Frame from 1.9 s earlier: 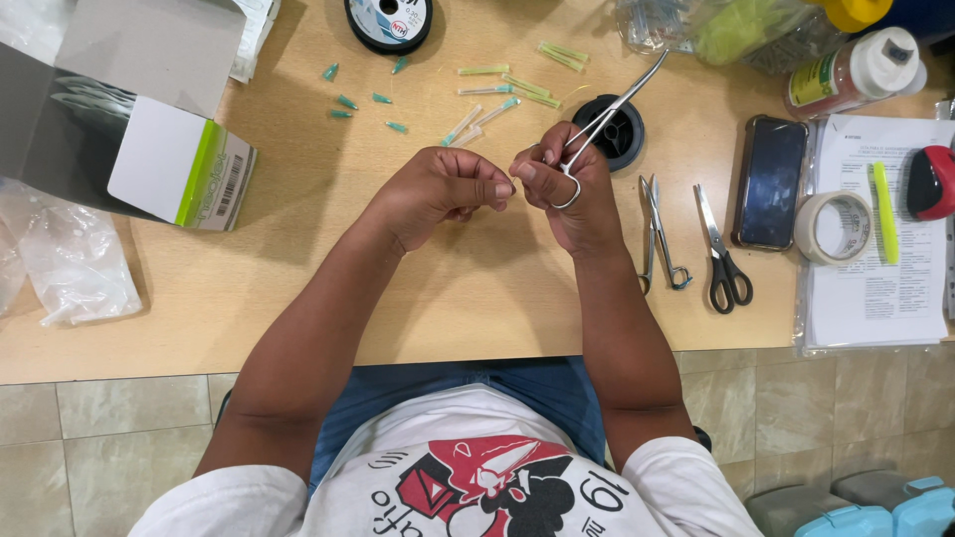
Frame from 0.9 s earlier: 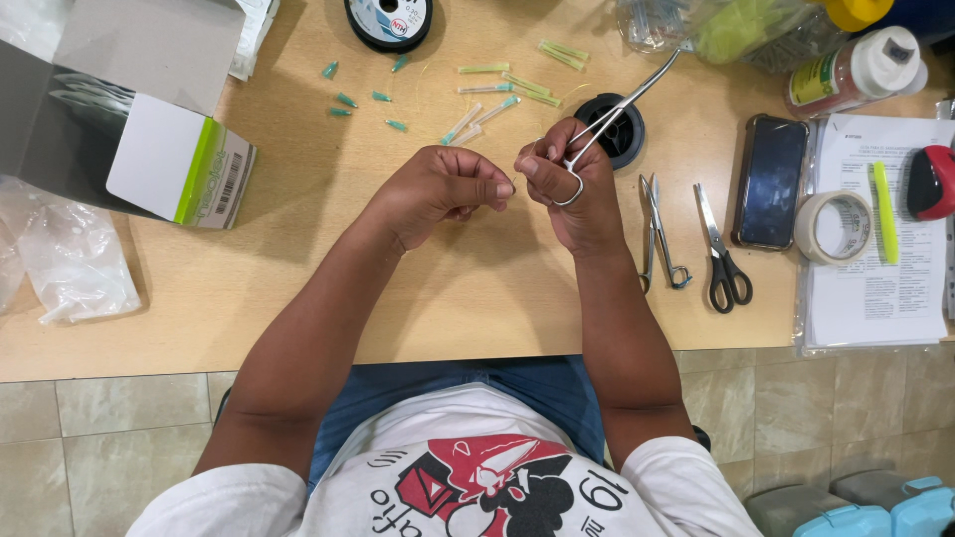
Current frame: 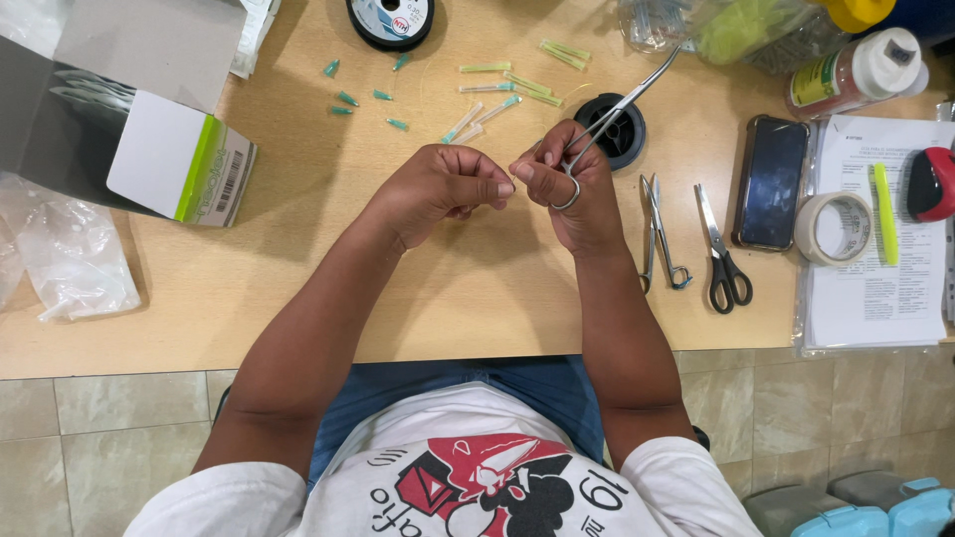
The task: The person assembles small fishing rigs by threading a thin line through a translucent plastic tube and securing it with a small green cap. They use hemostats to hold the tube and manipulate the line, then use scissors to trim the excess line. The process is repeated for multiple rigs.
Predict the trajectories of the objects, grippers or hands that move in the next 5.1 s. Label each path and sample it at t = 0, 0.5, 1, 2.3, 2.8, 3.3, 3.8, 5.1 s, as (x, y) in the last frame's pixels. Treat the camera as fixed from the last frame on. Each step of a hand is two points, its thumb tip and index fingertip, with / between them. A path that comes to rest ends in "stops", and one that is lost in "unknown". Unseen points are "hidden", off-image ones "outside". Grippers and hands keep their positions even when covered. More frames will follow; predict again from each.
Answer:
curved steel hemostat: (609, 121) (603, 119) (489, 175) stops
small translucent tube with thin line: (513, 182) (511, 178) (480, 122) (481, 137) (475, 131) stops
left hand: (510, 196)/(508, 186) (508, 193)/(507, 186) (479, 131)/(474, 125) (476, 147)/(483, 137) (467, 147)/(477, 135) (471, 146)/(480, 134) (471, 153)/(481, 139) (474, 141)/(479, 130)
right hand: (518, 166)/(552, 162) (520, 163)/(544, 157) (496, 241)/(465, 232) (525, 223)/(482, 232) (505, 210)/(490, 241) (476, 225)/(493, 247) (504, 216)/(476, 238) (531, 214)/(469, 238)

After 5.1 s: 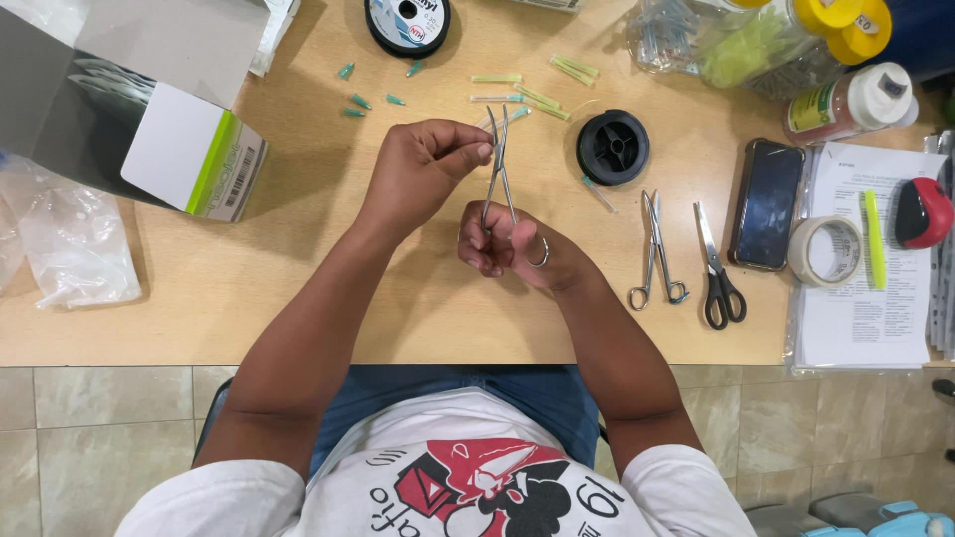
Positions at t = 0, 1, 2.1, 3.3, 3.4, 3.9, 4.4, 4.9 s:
curved steel hemostat: (500, 178) (501, 173) (499, 174) (570, 145) (552, 163) (510, 189) stops
small translucent tube with thin line: (491, 136) (488, 138) (483, 137) (460, 110) (459, 109) (463, 108) (475, 124) (479, 134)
left hand: (486, 148)/(491, 137) (484, 152)/(490, 143) (482, 156)/(490, 147) (456, 120)/(460, 112) (455, 118)/(458, 109) (457, 119)/(463, 104) (470, 132)/(468, 122) (484, 146)/(478, 132)
right hand: (540, 222)/(475, 243) (531, 214)/(502, 245) (534, 213)/(503, 249) (524, 182)/(545, 188) (521, 213)/(537, 211) (489, 254)/(525, 231) (483, 253)/(520, 233) (478, 252)/(513, 236)

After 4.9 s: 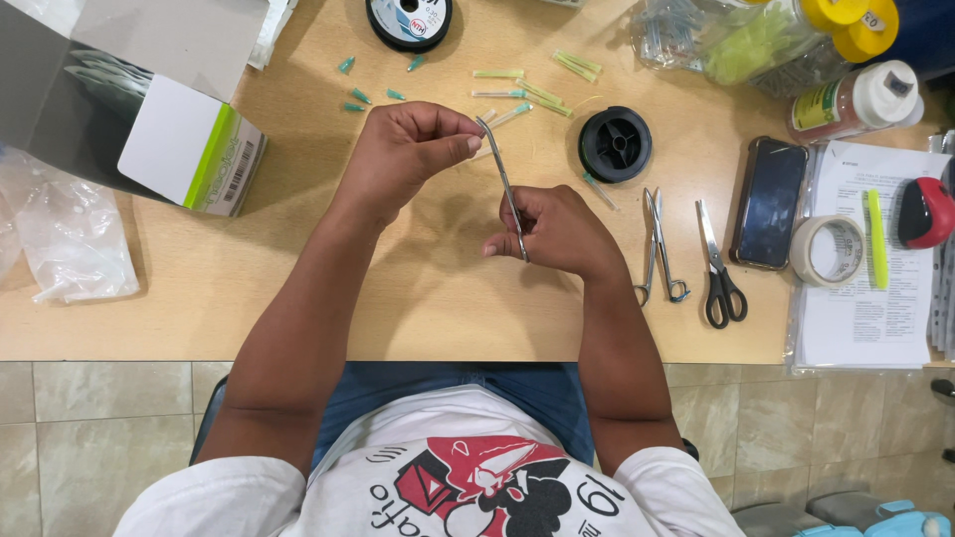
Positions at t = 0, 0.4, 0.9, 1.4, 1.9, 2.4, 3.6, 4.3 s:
curved steel hemostat: (507, 186) (506, 186) (503, 188) (501, 188) (501, 192) (506, 254) (517, 237) (517, 237)
small translucent tube with thin line: (482, 131) (480, 135) (478, 140) (476, 142) (475, 143) (447, 92) (492, 145) (487, 141)
left hand: (487, 143)/(481, 129) (481, 146)/(479, 132) (479, 149)/(477, 138) (476, 152)/(477, 139) (476, 156)/(479, 148) (440, 99)/(444, 93) (489, 157)/(493, 147) (478, 152)/(481, 151)
right hand: (480, 250)/(514, 234) (480, 248)/(512, 240) (474, 248)/(502, 239) (477, 248)/(507, 240) (473, 261)/(503, 231) (531, 310)/(523, 217) (495, 145)/(499, 132) (500, 139)/(493, 139)

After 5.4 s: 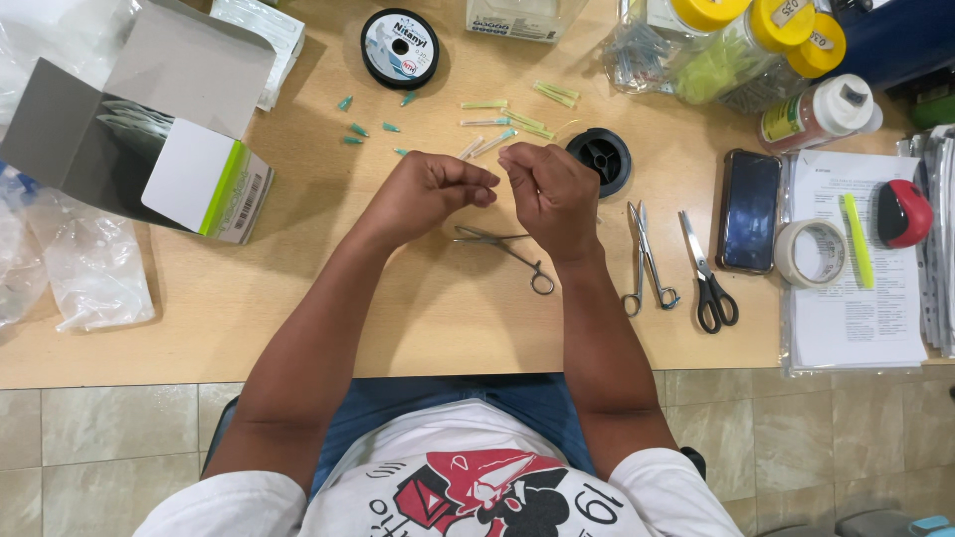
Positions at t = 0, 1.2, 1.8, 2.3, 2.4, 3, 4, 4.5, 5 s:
small translucent tube with thin line: (498, 169) (481, 157) (467, 158) (480, 168) (471, 150) (466, 135) (476, 148) (487, 163) (491, 168)
left hand: (483, 195)/(494, 184) (472, 159)/(478, 137) (462, 143)/(467, 120) (479, 178)/(489, 157) (471, 162)/(478, 143) (470, 152)/(473, 126) (474, 156)/(480, 131) (476, 175)/(490, 158) (478, 176)/(489, 170)
right hand: (502, 156)/(501, 155) (491, 170)/(486, 175) (479, 174)/(481, 183) (492, 162)/(489, 164) (488, 162)/(485, 171) (494, 164)/(489, 169) (492, 169)/(487, 175) (494, 163)/(496, 169) (495, 160)/(494, 160)

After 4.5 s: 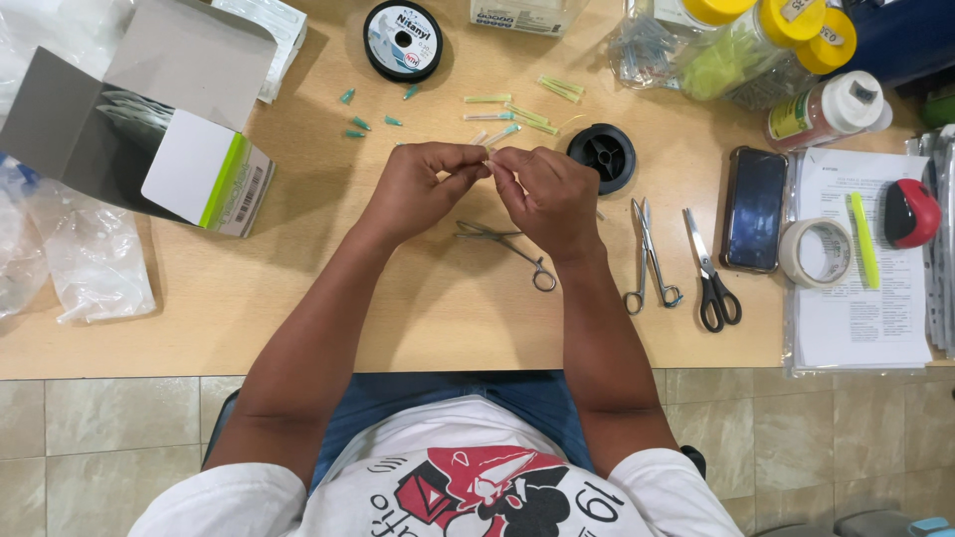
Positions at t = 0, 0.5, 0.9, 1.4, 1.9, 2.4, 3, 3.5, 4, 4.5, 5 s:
small translucent tube with thin line: (489, 158) (494, 163) (491, 163) (479, 164) (475, 174) (465, 166) (470, 164) (482, 170) stops
left hand: (478, 170)/(493, 153) (480, 171)/(492, 166) (482, 171)/(491, 167) (489, 190)/(493, 190) (487, 194)/(490, 178) (482, 196)/(483, 168) (479, 188)/(486, 158) (484, 187)/(488, 162) (481, 183)/(486, 163) (475, 177)/(483, 163) (469, 180)/(473, 174)
right hand: (496, 158)/(498, 164) (497, 155)/(497, 155) (496, 156)/(494, 155) (476, 183)/(480, 152) (483, 187)/(490, 156) (480, 195)/(474, 182) (485, 189)/(480, 181) (488, 173)/(487, 171) (489, 168)/(488, 166) stops

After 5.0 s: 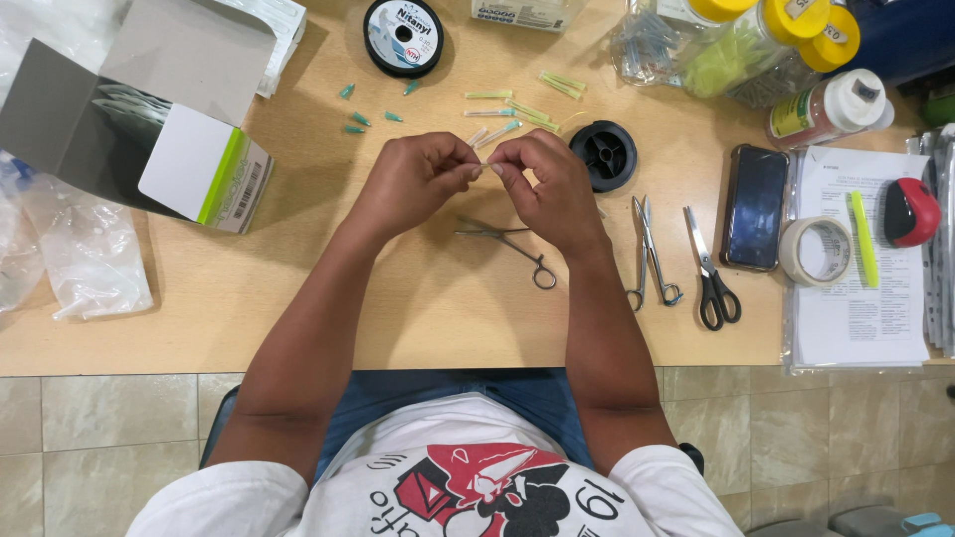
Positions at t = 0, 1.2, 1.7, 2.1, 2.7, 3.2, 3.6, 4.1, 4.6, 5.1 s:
small translucent tube with thin line: (483, 166) (465, 160) (466, 163) (473, 166) (480, 164) (475, 160) (473, 162) (478, 166) (481, 168) (483, 157)
right hand: (494, 160)/(492, 160) (465, 178)/(458, 144) (471, 181)/(457, 144) (474, 178)/(462, 142) (479, 173)/(470, 140) (475, 163)/(472, 147) (479, 160)/(477, 153) (482, 163)/(483, 160) (486, 164)/(490, 161) (538, 128)/(535, 132)

